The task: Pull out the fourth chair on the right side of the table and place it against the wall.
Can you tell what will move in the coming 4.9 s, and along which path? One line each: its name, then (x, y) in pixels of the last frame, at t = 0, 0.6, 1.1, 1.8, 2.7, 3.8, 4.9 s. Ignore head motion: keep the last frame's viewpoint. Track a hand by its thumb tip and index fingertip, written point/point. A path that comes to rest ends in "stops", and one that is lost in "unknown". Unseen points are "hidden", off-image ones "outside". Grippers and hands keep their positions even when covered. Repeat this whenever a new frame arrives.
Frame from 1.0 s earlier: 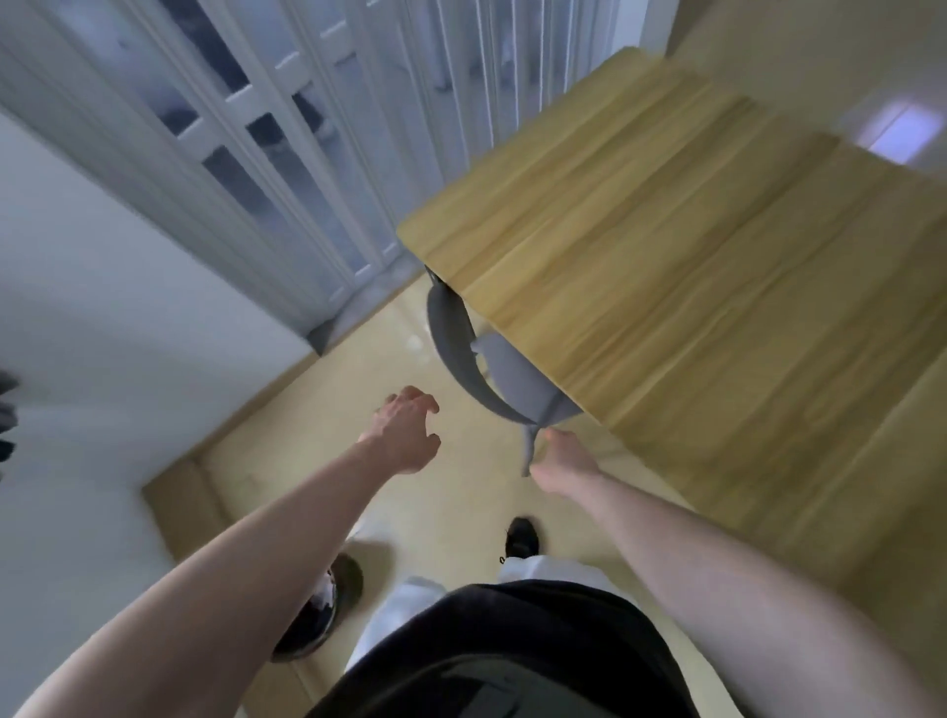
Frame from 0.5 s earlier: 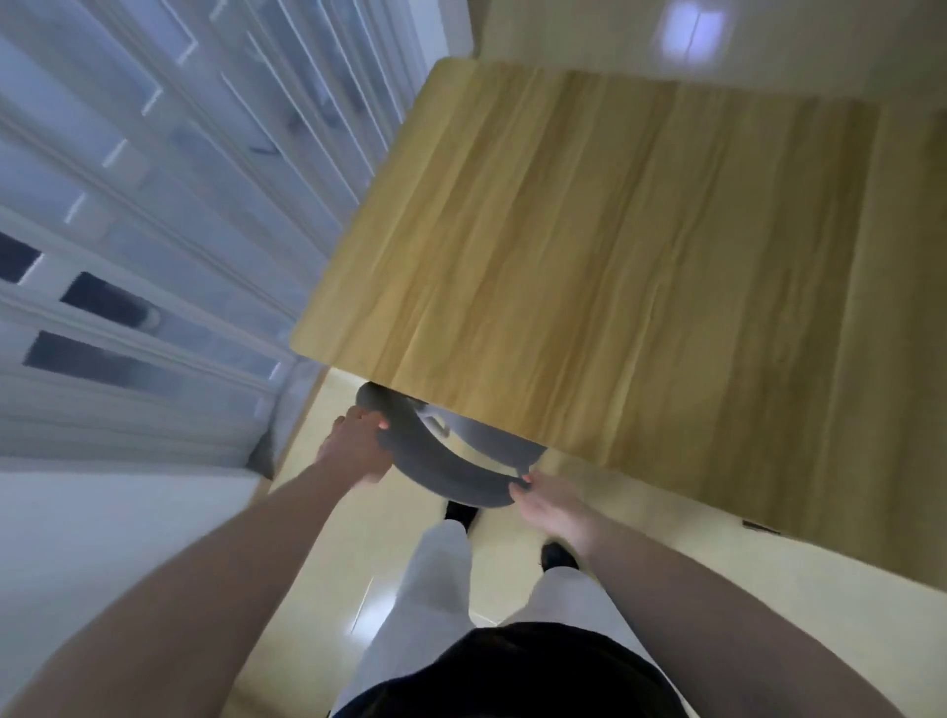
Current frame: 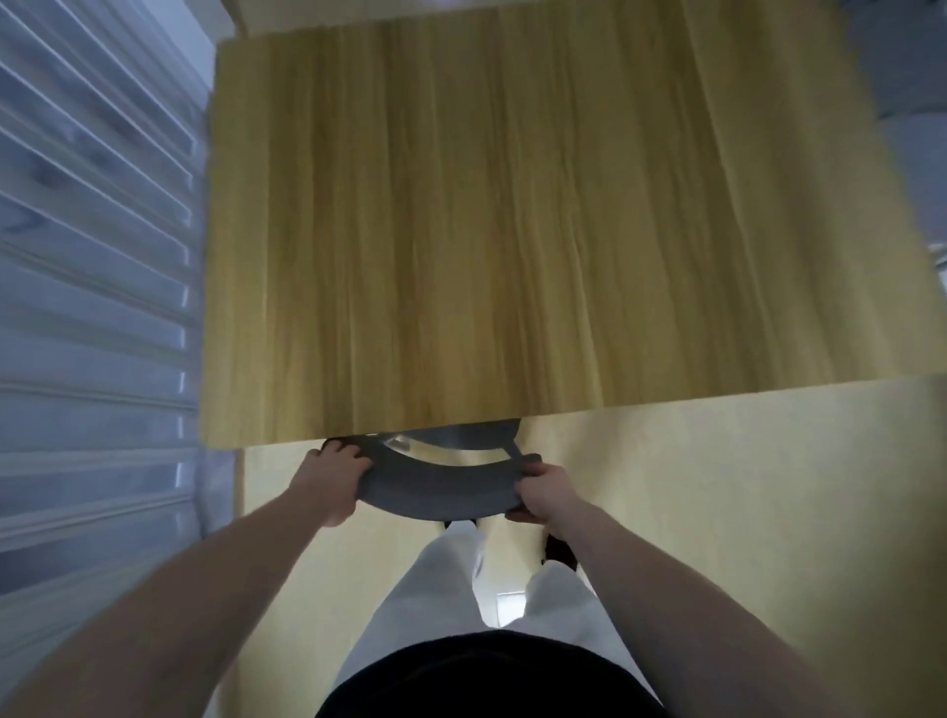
gray plastic chair: (444, 462) (573, 506) (741, 546) (817, 562) outside outside outside
left hand: (348, 488)/(369, 463) (471, 548)/(493, 548) (677, 626)/(678, 631) (722, 592)/(714, 581) outside outside outside
right hand: (523, 494)/(514, 472) (667, 556)/(652, 541) (871, 577)/(878, 554) (876, 665)/(870, 662) outside outside outside

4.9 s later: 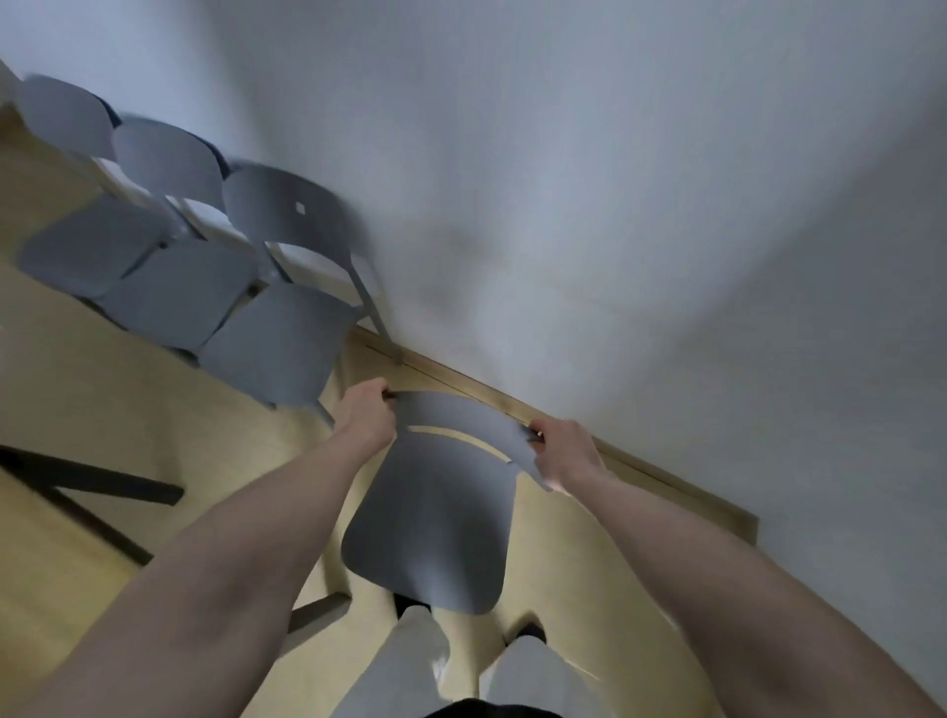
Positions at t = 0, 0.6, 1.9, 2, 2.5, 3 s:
gray plastic chair: (441, 496) (416, 397) (376, 305) stops
left hand: (385, 400)/(389, 406) (373, 309)/(381, 313) (371, 219)/(371, 231) (373, 221)/(373, 231) (378, 221)/(384, 229) (374, 221)/(381, 224)
right hand: (549, 443)/(532, 442) (519, 361)/(502, 357) (472, 269)/(466, 274) (474, 268)/(468, 273) stops

